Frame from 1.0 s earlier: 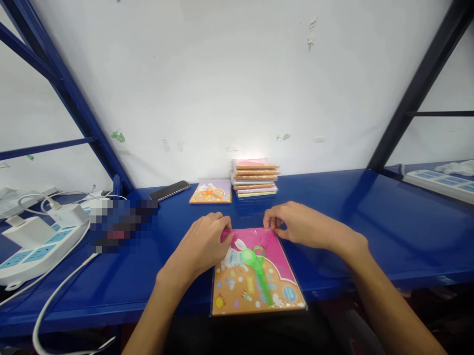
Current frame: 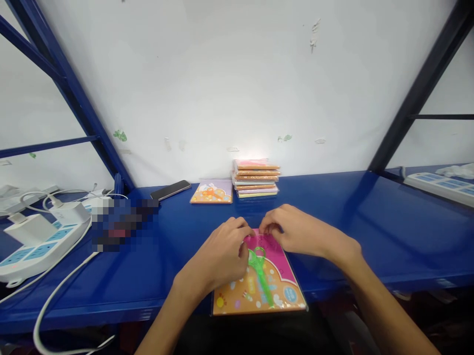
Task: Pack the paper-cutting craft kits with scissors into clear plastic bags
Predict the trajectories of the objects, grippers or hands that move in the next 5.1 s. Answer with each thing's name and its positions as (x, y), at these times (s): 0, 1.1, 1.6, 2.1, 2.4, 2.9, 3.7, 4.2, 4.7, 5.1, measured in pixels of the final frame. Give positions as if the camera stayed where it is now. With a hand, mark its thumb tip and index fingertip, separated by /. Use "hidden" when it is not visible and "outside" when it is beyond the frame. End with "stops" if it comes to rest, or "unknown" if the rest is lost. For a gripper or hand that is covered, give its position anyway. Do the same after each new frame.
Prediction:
bagged craft kit with green scissors: (257, 270) (250, 279) (191, 221) (202, 193) (206, 184) stops
clear plastic bag: hidden hidden hidden hidden hidden hidden (239, 211) (240, 212) (244, 212) (249, 209)
left hand: (240, 244)/(252, 245) (225, 237)/(229, 240) (153, 190)/(155, 193) (148, 196)/(152, 199) (163, 199)/(166, 204) (174, 203)/(175, 208) (219, 212)/(208, 191) (220, 216)/(212, 193) (215, 211)/(213, 192) (207, 209)/(216, 197)
right hand: (281, 230)/(263, 237) (293, 300)/(304, 331) (231, 222)/(228, 224) unknown

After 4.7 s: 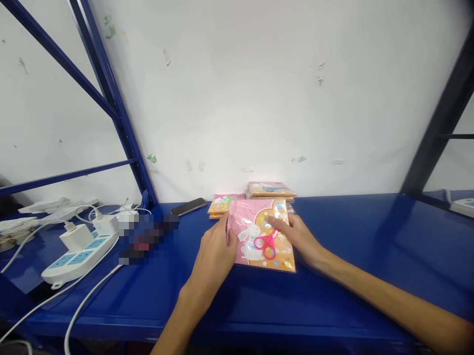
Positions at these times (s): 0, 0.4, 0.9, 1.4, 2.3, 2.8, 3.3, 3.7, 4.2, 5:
light pink paper stack: (257, 234) (262, 231) (264, 230) (224, 223) (215, 217) (222, 215) (232, 218) (251, 223) (230, 235) (219, 242)
orange rabbit cover card: (270, 238) (278, 235) (280, 234) (237, 228) (230, 214) (233, 214) (244, 218) (272, 224) (291, 244) (305, 257)
pink scissors: (267, 244) (274, 237) (277, 235) (282, 233) (283, 222) (257, 223) stops
clear plastic bag: (261, 234) (267, 231) (269, 230) (282, 231) (299, 207) (300, 193) (342, 228) (391, 244) stops
left hand: (231, 230)/(230, 211) (224, 228)/(233, 217) (239, 227)/(239, 239) (204, 219)/(209, 223) (189, 212)/(187, 216) (195, 212)/(189, 219) (205, 214)/(198, 223) (232, 223)/(229, 227) (208, 229)/(206, 234) (203, 238)/(194, 250)
right hand: (266, 217)/(261, 220) (272, 212)/(266, 217) (271, 211)/(265, 217) (275, 213)/(270, 219) (309, 177)/(302, 186) (308, 180)/(298, 182) (332, 204)/(348, 209) (274, 219)/(281, 236) (290, 226)/(306, 240) (285, 186)/(292, 203)

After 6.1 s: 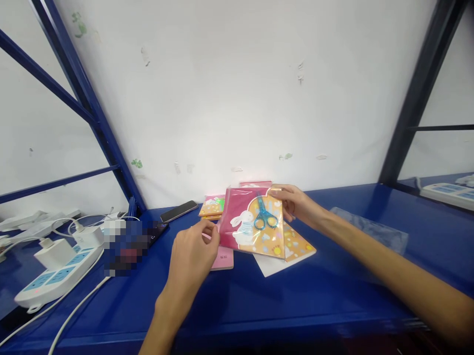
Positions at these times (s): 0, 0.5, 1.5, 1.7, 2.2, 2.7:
magenta paper stack: (251, 221) (256, 222) (246, 222) (241, 221) (238, 221) (204, 224)
orange rabbit cover card: (263, 226) (269, 227) (259, 225) (254, 224) (252, 223) (222, 224)
blue scissors: (264, 216) (272, 214) (260, 214) (255, 213) (254, 213) (252, 245)
clear plastic bag: (253, 221) (258, 222) (257, 220) (261, 218) (268, 215) (279, 188)
left hand: (214, 229)/(216, 233) (211, 235)/(221, 228) (223, 226)/(222, 229) (220, 226)/(221, 227) (221, 230)/(217, 228) (187, 224)/(185, 222)
right hand: (270, 192)/(276, 203) (272, 193)/(275, 204) (260, 209)/(255, 204) (261, 207)/(255, 203) (265, 205)/(257, 204) (288, 180)/(287, 182)

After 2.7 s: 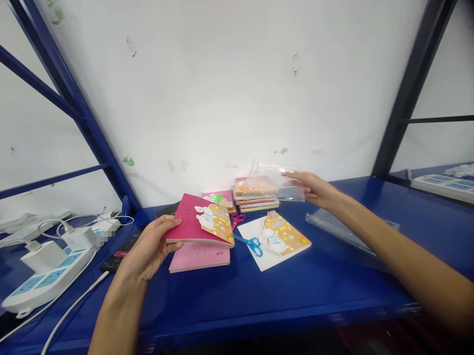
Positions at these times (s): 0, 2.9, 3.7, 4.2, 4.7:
magenta paper stack: (199, 221) (202, 305) stops
orange rabbit cover card: (217, 221) (310, 289) stops
clear plastic bag: (275, 182) (285, 187) stops
left hand: (182, 222)/(179, 220) (161, 252)/(163, 256) (192, 207)/(187, 202) (192, 202)/(192, 216) (187, 197)/(193, 210)
right hand: (283, 175)/(282, 177) (313, 216)/(347, 244) (294, 231)/(303, 234) stops

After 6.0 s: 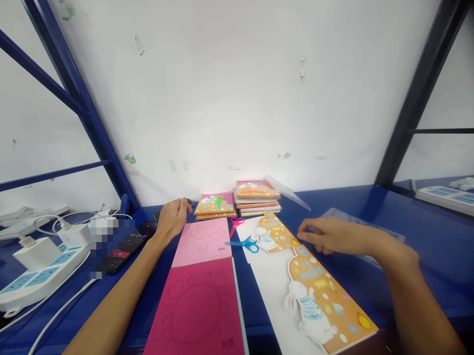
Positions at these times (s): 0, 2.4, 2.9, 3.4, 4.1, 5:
clear plastic bag: (355, 228) (355, 228) (355, 228) (355, 228) (355, 228) (362, 238)
magenta paper stack: (197, 310) (268, 329) (271, 327) (259, 272) (261, 261) (260, 262)
orange rabbit cover card: (311, 300) (331, 332) (310, 332) (289, 269) (288, 261) (287, 264)
right hand: (297, 237)/(302, 242) (297, 267)/(297, 266) (288, 281)/(287, 259) (299, 260)/(279, 256) (290, 264)/(278, 255) (367, 228)/(363, 232)

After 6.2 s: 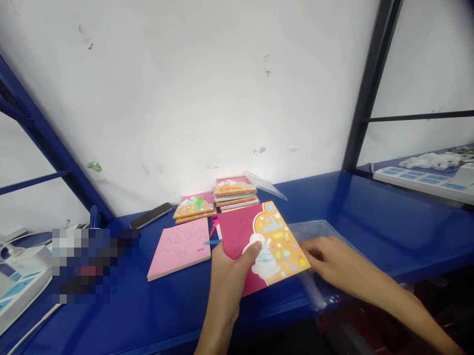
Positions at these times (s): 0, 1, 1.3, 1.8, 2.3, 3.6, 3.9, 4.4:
clear plastic bag: (324, 261) (320, 254) (317, 253) (319, 257) (311, 261) (314, 271) stops
magenta paper stack: (256, 247) (260, 266) (244, 249) (249, 249) (240, 232) (239, 259) (237, 263) (233, 269)
orange rabbit cover card: (276, 246) (285, 269) (266, 251) (270, 250) (259, 234) (257, 268) (254, 271) (250, 276)
left hand: (263, 238)/(253, 232) (275, 264)/(258, 257) (258, 248)/(241, 243) (261, 244)/(247, 242) (248, 232)/(238, 230) (250, 249)/(241, 245) (246, 251)/(237, 245) (243, 259)/(226, 245)
right hand: (296, 249)/(312, 271) (294, 243)/(309, 268) (290, 242)/(310, 268) (290, 242)/(309, 270) (284, 254)/(310, 281) (282, 247)/(301, 272) (280, 256)/(296, 275) (275, 256)/(280, 264)

